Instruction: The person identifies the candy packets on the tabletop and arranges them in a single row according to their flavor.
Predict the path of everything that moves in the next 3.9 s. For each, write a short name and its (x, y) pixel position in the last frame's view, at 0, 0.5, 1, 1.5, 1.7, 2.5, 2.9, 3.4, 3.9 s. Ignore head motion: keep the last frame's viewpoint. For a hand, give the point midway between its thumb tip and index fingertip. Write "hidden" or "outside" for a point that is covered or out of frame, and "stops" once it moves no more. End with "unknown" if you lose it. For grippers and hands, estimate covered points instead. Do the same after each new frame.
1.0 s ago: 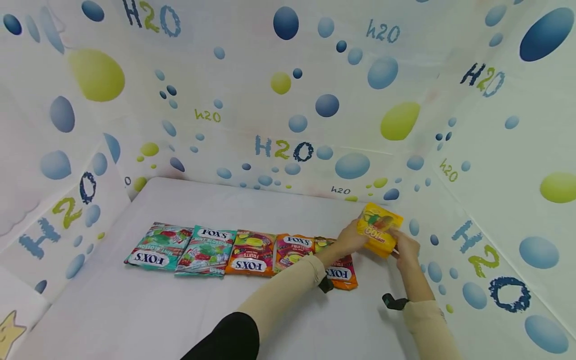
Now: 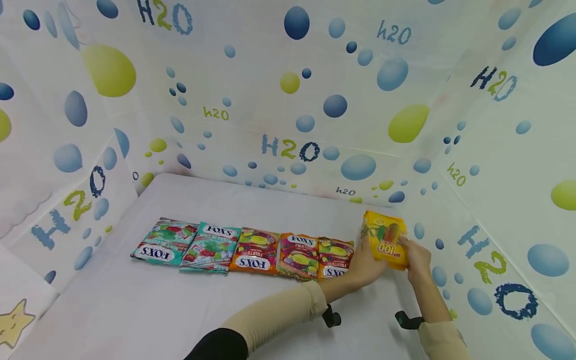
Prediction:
yellow candy packet: (385, 239) (386, 249) (381, 257) (379, 260) stops
left hand: (370, 247) (372, 258) (368, 266) (366, 270) (365, 272) (364, 274) (364, 274) (364, 273) (358, 264)
right hand: (396, 237) (396, 246) (392, 255) (389, 255) (389, 256) (389, 256) (390, 257) (390, 259) (392, 247)

